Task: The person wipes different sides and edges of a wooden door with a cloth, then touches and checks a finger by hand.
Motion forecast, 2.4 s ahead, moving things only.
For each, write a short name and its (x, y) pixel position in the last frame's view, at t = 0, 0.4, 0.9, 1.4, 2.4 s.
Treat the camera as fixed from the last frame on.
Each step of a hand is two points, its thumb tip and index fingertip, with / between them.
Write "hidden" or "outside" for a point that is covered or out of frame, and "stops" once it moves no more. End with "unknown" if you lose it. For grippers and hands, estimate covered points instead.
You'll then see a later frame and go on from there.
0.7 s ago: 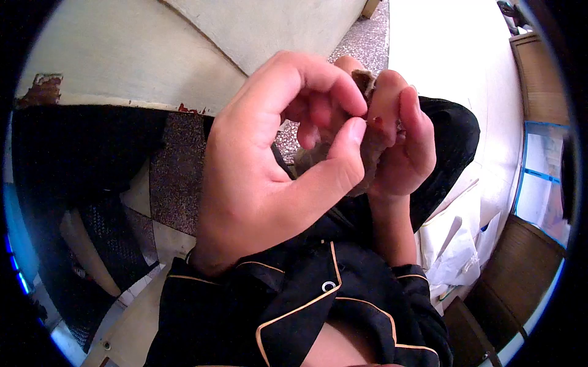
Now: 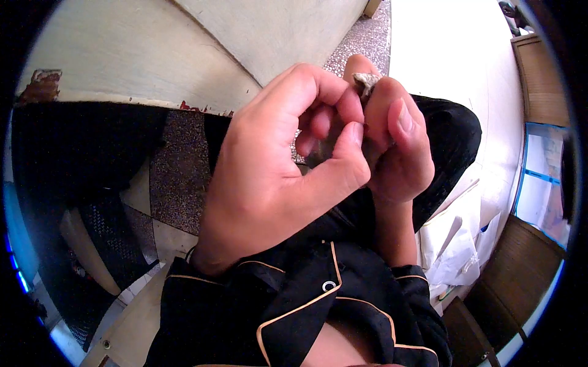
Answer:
left hand: (343, 136)/(347, 117) (347, 136)/(352, 114) (359, 140)/(359, 114) (355, 139)/(356, 112) (359, 142)/(364, 110)
right hand: (404, 115)/(371, 137) (410, 113)/(373, 137) (412, 110)/(378, 136) (408, 109)/(372, 133) (431, 107)/(389, 138)

